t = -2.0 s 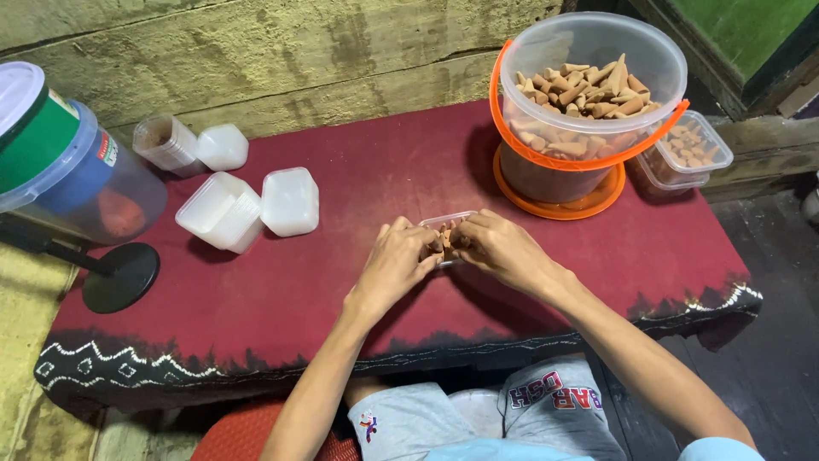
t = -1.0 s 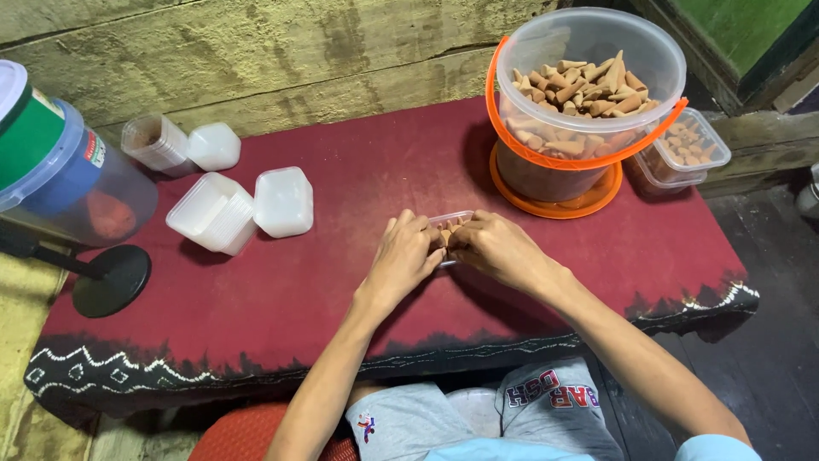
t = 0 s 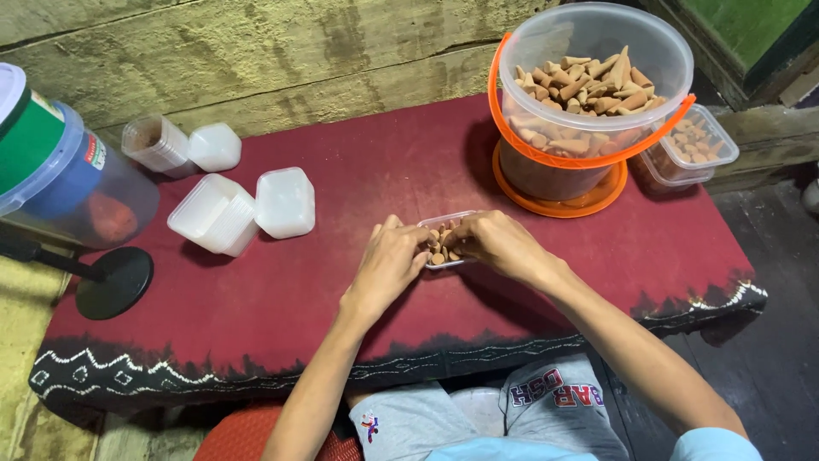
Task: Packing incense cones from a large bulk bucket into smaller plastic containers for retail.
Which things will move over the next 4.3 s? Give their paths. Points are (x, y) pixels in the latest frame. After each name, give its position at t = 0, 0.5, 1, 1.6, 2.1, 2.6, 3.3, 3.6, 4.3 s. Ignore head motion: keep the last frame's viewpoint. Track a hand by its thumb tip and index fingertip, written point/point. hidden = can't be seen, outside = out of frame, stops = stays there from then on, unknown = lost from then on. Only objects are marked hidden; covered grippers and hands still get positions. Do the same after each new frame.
left hand: (429, 259)/(433, 251) (422, 257)/(430, 253) (422, 259)/(432, 254) (420, 252)/(436, 237) (415, 248)/(437, 226) (438, 214)/(447, 205) (557, 77)/(568, 69) (553, 59)/(563, 50) (528, 82)/(536, 86)
right hand: (453, 251)/(450, 254) (460, 246)/(456, 241) (455, 249)/(451, 246) (459, 235)/(449, 231) (478, 217)/(476, 223) (505, 199)/(498, 193) (638, 56)/(632, 40) (583, 65)/(580, 58) (592, 47)/(598, 38)

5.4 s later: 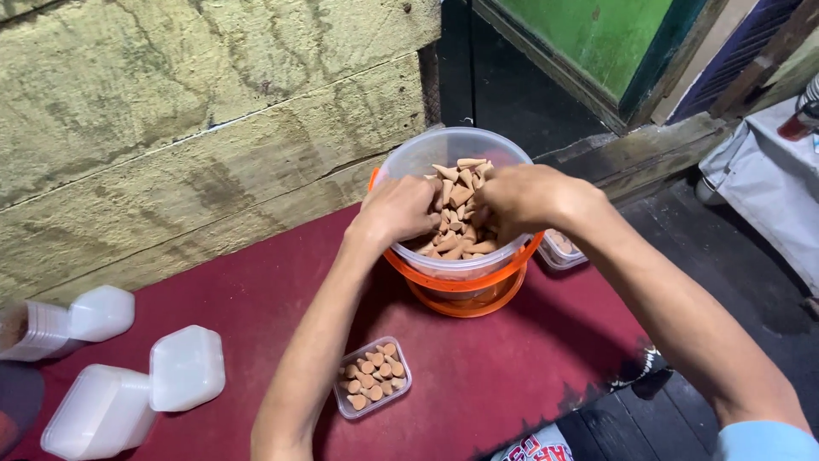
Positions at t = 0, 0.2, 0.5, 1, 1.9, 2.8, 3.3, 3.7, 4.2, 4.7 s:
left hand: (438, 217)/(430, 210) (440, 247)/(433, 228) (443, 267)/(436, 239) (442, 254)/(445, 235) (448, 242)/(445, 229) (437, 211)/(440, 187) (432, 207)/(438, 179) (429, 196)/(436, 187) (429, 196)/(438, 189) (429, 197)/(435, 194)
right hand: (492, 256)/(487, 223) (496, 254)/(477, 232) (493, 260)/(482, 240) (471, 198)/(470, 202) (499, 248)/(486, 226) (486, 185)/(480, 176) (483, 202)/(477, 185) (482, 256)/(481, 235) (480, 225)/(478, 215) (496, 247)/(495, 237)

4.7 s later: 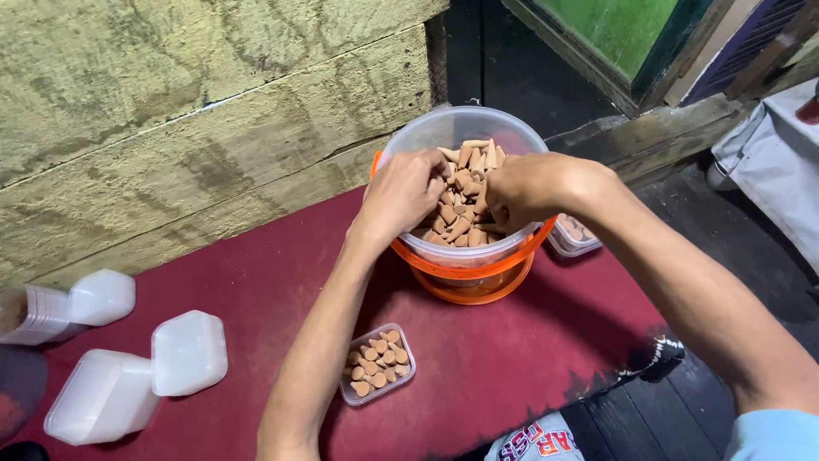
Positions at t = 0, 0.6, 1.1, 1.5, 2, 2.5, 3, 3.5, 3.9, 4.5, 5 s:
left hand: (436, 180)/(441, 177) (434, 181)/(441, 179) (439, 200)/(432, 205) (434, 206)/(425, 205) (440, 227)/(424, 213) (426, 235)/(422, 206) (433, 189)/(435, 188) (424, 199)/(420, 195) (446, 247)/(438, 215) (428, 204)/(429, 189) (414, 221)/(410, 202)
right hand: (504, 233)/(504, 223) (493, 242)/(496, 214) (499, 237)/(482, 214) (504, 216)/(496, 184) (456, 159)/(454, 154) (458, 200)/(464, 185) (484, 168)/(487, 168) (487, 167)/(482, 158) (484, 168)/(481, 166) (484, 154)/(478, 156) (482, 161)/(478, 151)

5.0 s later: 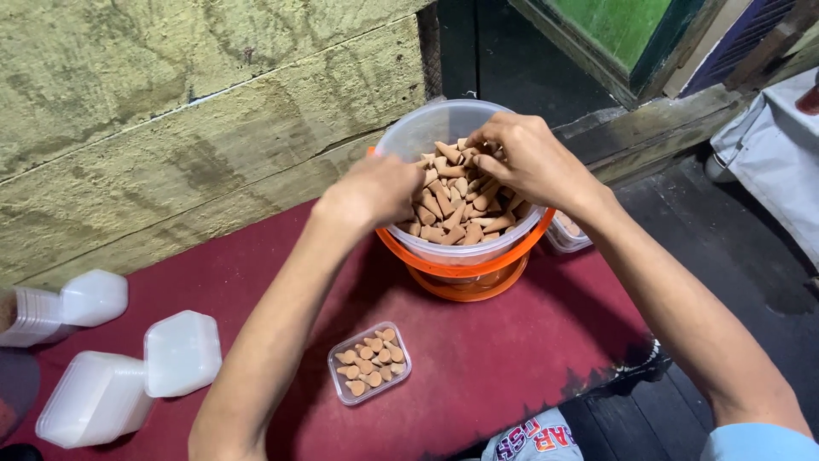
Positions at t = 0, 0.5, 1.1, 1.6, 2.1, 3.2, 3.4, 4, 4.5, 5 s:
brown incense cone: hidden hidden hidden hidden hidden hidden hidden hidden (405, 215) (343, 375)
brown incense cone: hidden hidden hidden hidden hidden hidden hidden (479, 154) (475, 186) (399, 372)
left hand: (409, 218)/(405, 199) (395, 225)/(409, 217) (419, 229)/(420, 222) (431, 242)/(421, 223) (447, 235)/(424, 215) (446, 193)/(446, 191) (446, 229)/(431, 191) (431, 206)/(438, 190) (394, 218)/(407, 192) (337, 377)/(347, 354)
right hand: (477, 157)/(473, 146) (476, 158)/(469, 148) (475, 157)/(471, 147) (474, 155)/(469, 144) (475, 155)/(470, 142) (474, 153)/(469, 145) (477, 155)/(472, 143) (479, 157)/(470, 143) (483, 195)/(473, 170) (405, 379)/(387, 358)

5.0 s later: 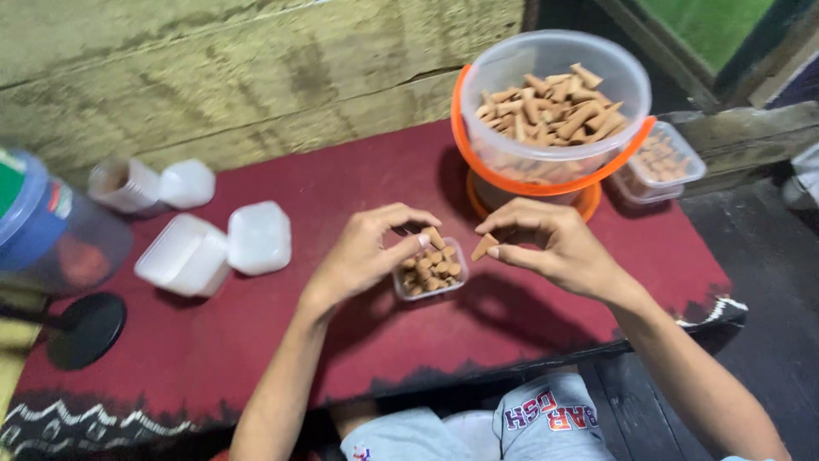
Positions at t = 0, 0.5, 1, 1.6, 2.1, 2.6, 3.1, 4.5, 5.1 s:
brown incense cone: (434, 237) (437, 260) hidden hidden hidden hidden hidden hidden hidden
brown incense cone: (484, 246) (464, 265) (462, 265) hidden hidden hidden hidden hidden hidden
left hand: (429, 237)/(440, 220) (442, 282)/(450, 266) (452, 281)/(456, 270) (450, 281)/(449, 272) (443, 284)/(434, 267) (442, 284)/(439, 277) (436, 277)/(433, 277) (408, 277)/(411, 260) (428, 289)/(425, 277)
right hand: (488, 254)/(476, 231) (467, 267)/(460, 254) (464, 271)/(462, 264) (460, 284)/(468, 280) (445, 286)/(443, 268) (452, 282)/(448, 270) (446, 283)/(446, 281) (452, 275)/(456, 266) (448, 282)/(449, 276)

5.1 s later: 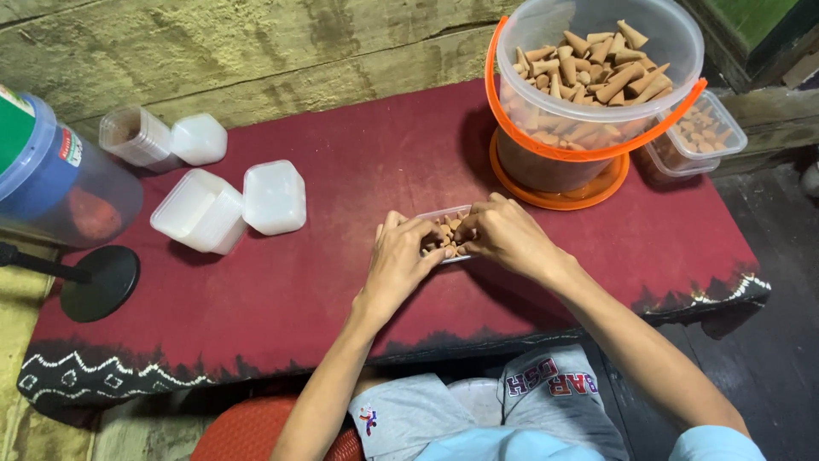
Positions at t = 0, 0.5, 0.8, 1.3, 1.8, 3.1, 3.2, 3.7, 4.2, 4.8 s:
left hand: (446, 255)/(444, 243) (446, 254)/(450, 243) (410, 249)/(428, 237) (412, 259)/(431, 238) (420, 264)/(440, 242) (411, 262)/(430, 228) (413, 264)/(433, 230) (421, 260)/(436, 227) stops
right hand: (464, 250)/(466, 244) (470, 249)/(469, 240) (479, 232)/(476, 235) (460, 242)/(467, 230) (462, 247)/(467, 239) (458, 241)/(454, 239) (458, 239)/(452, 239) (467, 234)/(455, 232) (473, 230)/(464, 229) (471, 239)/(470, 234)

